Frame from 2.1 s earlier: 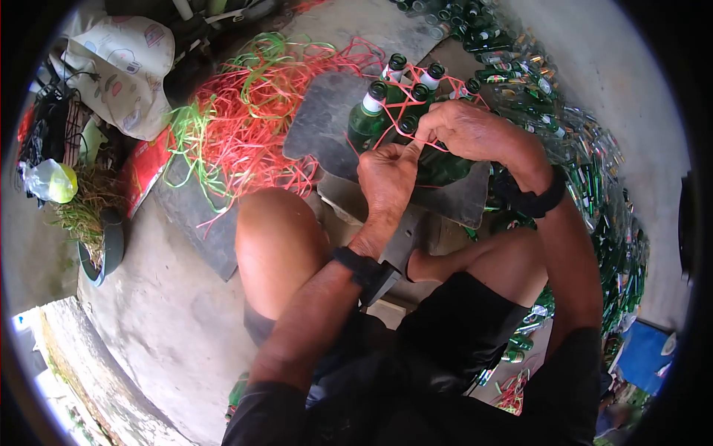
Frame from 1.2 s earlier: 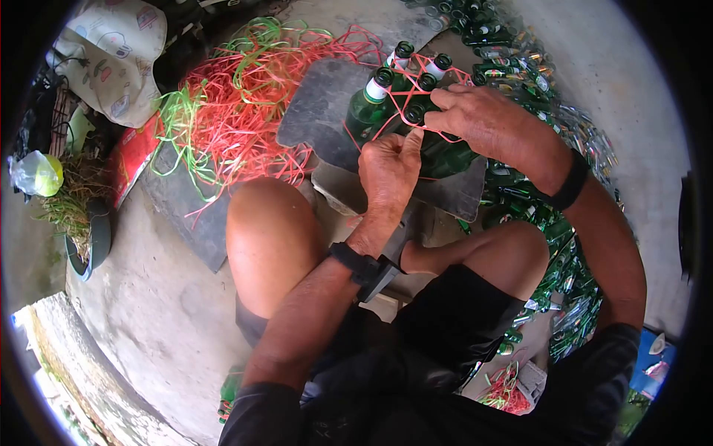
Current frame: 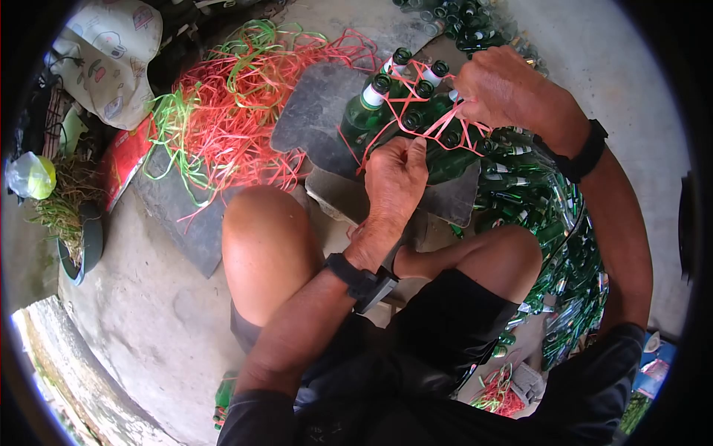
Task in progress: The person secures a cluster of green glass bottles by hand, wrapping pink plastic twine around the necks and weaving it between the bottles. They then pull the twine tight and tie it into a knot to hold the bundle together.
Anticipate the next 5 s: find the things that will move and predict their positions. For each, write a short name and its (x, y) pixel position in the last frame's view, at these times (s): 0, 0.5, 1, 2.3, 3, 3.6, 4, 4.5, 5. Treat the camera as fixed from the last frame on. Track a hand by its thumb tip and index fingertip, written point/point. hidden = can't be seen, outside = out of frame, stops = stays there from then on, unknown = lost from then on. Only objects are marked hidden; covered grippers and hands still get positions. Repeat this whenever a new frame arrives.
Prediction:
left hand: (421, 139)/(418, 154) (417, 138)/(421, 152) (416, 143)/(422, 156) (408, 156)/(413, 165) (404, 167)/(413, 174) (398, 169)/(405, 177) (394, 170)/(402, 179) stops
right hand: (468, 105)/(485, 94) (454, 81)/(468, 71) (433, 74)/(436, 72) (417, 81)/(429, 84) (402, 84)/(415, 87) (432, 153)/(441, 137) (425, 147)/(443, 146) (427, 145)/(442, 142) (439, 160)/(454, 157)

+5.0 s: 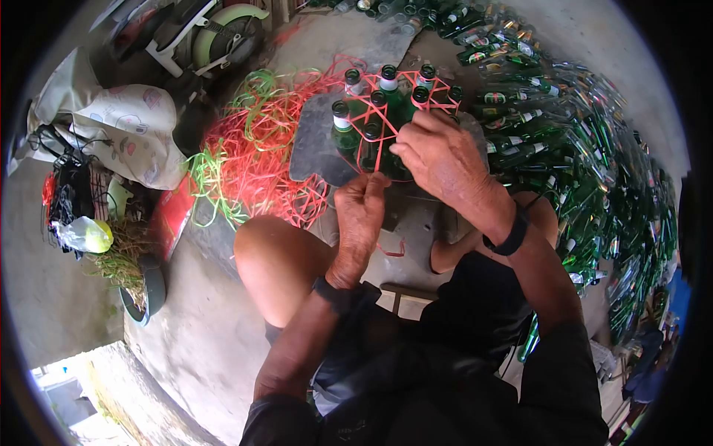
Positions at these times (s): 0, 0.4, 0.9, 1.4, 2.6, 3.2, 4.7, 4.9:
left hand: (375, 175)/(386, 180) (383, 180)/(391, 199) (391, 198)/(396, 201) (376, 144)/(386, 132) (378, 121)/(381, 119) (379, 121)/(378, 122) stops
right hand: (398, 150)/(411, 143) (378, 162)/(382, 166) (380, 158)/(378, 168) (388, 149)/(386, 159) (410, 116)/(409, 114) (399, 102)/(403, 103) (388, 112)/(387, 101) (391, 114)/(387, 99)

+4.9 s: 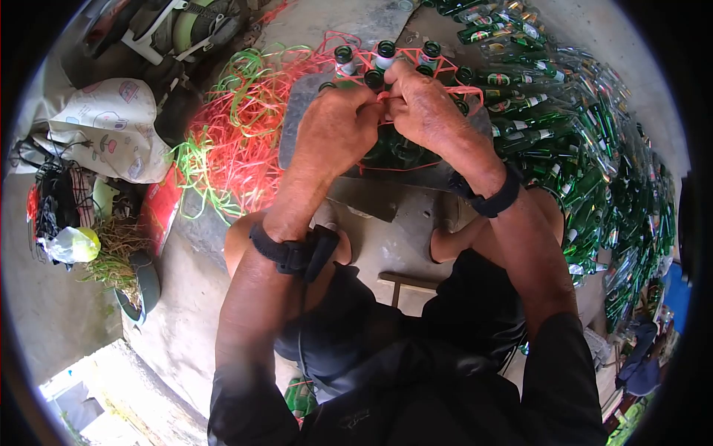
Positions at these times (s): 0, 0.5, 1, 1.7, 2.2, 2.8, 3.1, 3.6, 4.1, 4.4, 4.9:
right hand: (394, 98)/(390, 82) (395, 94)/(385, 85) (394, 94)/(388, 90) (402, 105)/(390, 75) (402, 103)/(388, 72) (401, 100)/(385, 72) (402, 99)/(385, 69) (398, 94)/(392, 71) (406, 109)/(404, 106) (398, 108)/(399, 100) (393, 110)/(396, 102)

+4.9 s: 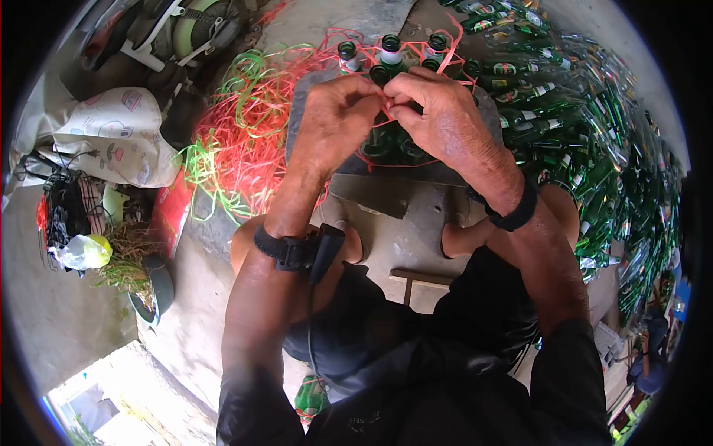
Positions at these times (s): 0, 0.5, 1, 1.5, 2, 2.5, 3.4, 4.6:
pink plastic twine: (388, 103) (388, 102) (392, 101) (390, 101) (395, 108) (395, 108) (401, 114) (403, 111)
right hand: (394, 106)/(397, 98) (397, 102)/(405, 102) (407, 102)/(407, 97) (406, 108)/(405, 103) (413, 112)/(413, 108) (415, 108)/(409, 103) (413, 165)/(401, 160) (400, 201)/(399, 199)

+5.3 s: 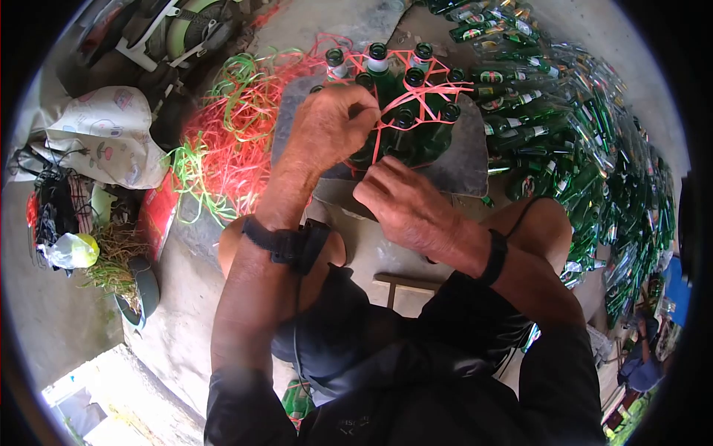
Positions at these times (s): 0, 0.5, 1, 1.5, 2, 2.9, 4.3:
pink plastic twine: (387, 115) (387, 114) (385, 119) (386, 120) (385, 119) (384, 118) (404, 97)
left hand: (371, 113)/(370, 110) (370, 113)/(369, 109) (372, 114)/(370, 109) (372, 115)/(368, 113) (345, 89)/(348, 89) (317, 90)/(317, 81) (424, 112)/(411, 64)
right hand: (379, 201)/(368, 197) (380, 202)/(368, 197) (409, 139)/(399, 128) (436, 90)/(440, 86) (455, 94)/(456, 92) (594, 120)/(593, 102) (502, 248)/(517, 239)

